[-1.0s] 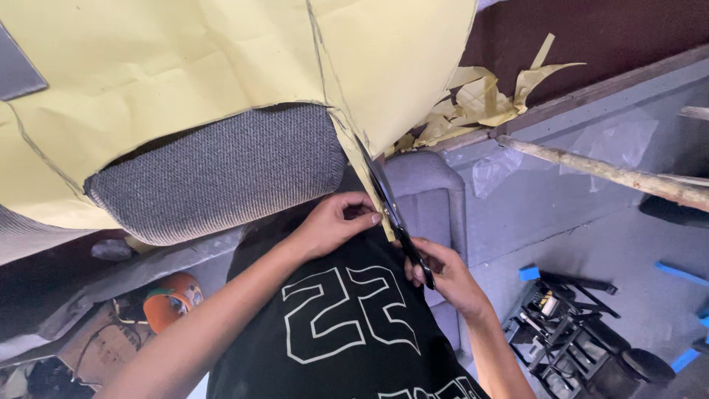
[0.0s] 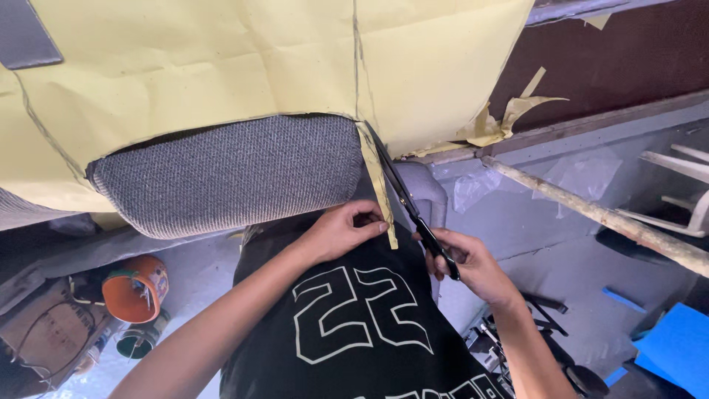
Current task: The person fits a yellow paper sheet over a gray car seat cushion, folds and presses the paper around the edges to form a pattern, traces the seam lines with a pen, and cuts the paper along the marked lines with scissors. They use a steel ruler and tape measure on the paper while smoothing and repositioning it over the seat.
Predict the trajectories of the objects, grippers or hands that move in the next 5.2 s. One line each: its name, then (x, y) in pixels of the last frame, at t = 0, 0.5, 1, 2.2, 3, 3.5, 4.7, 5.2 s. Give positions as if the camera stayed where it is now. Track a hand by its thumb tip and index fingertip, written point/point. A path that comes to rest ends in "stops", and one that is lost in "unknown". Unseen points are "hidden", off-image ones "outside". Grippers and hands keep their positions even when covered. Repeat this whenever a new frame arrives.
black-handled scissors: (410, 206) (424, 191) (435, 177) (452, 133) (438, 108) (433, 98) (556, 5) outside
left hand: (386, 228)/(385, 225) (385, 225)/(385, 222) (379, 220)/(378, 213) (326, 225)/(325, 203) (324, 224)/(318, 198) (316, 231)/(311, 206) (326, 124)/(356, 88) (338, 91)/(372, 59)
right hand: (432, 265)/(416, 235) (458, 250)/(438, 218) (479, 230)/(456, 205) (516, 169)/(492, 141) (516, 131)/(488, 113) (506, 118)/(482, 106) (527, 47)/(542, 34) (481, 42)/(504, 26)

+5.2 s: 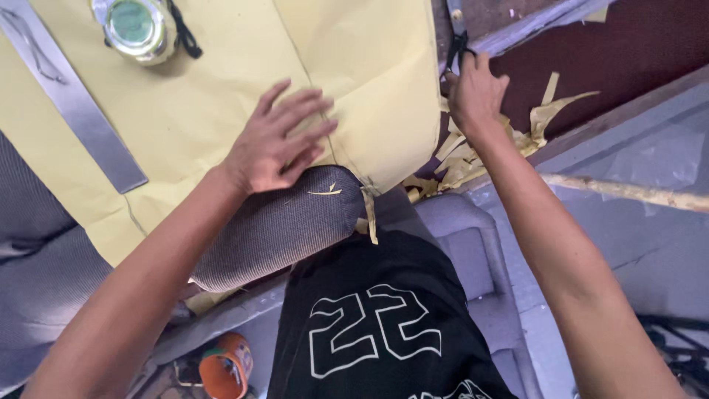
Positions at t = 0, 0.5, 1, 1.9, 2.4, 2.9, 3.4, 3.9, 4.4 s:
black-handled scissors: (458, 28) (472, 39) (472, 39) hidden hidden hidden hidden hidden hidden
left hand: (324, 152)/(341, 123) (370, 152)/(394, 116) (380, 150)/(404, 108) (173, 259)/(146, 226) (198, 270)/(169, 224) (201, 265)/(171, 221) (202, 272)/(178, 241) (187, 275)/(174, 247) (66, 150)/(42, 111)
right hand: (450, 79)/(466, 61) (436, 133)/(433, 112) (427, 165)/(447, 138) (354, 172)/(341, 139) (347, 167)/(323, 148) (185, 255)/(158, 227) (195, 265)/(171, 231) (167, 227)/(140, 200) (153, 227)/(141, 196)

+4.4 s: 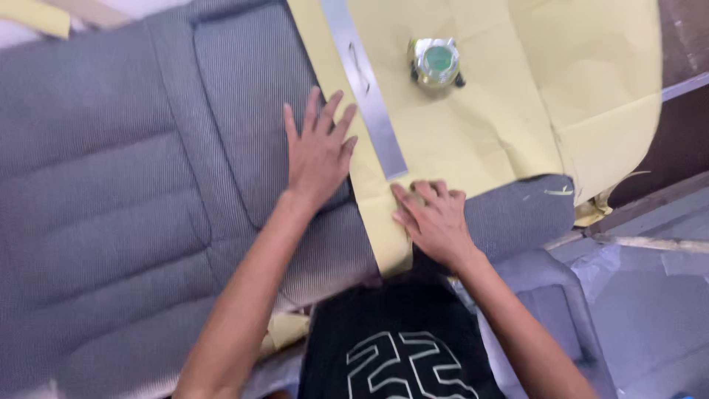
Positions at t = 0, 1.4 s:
thin silver pen: (359, 67) (394, 73)
left hand: (352, 142)/(352, 110) (328, 50)/(330, 28)
right hand: (396, 215)/(394, 187) (399, 101)/(404, 107)

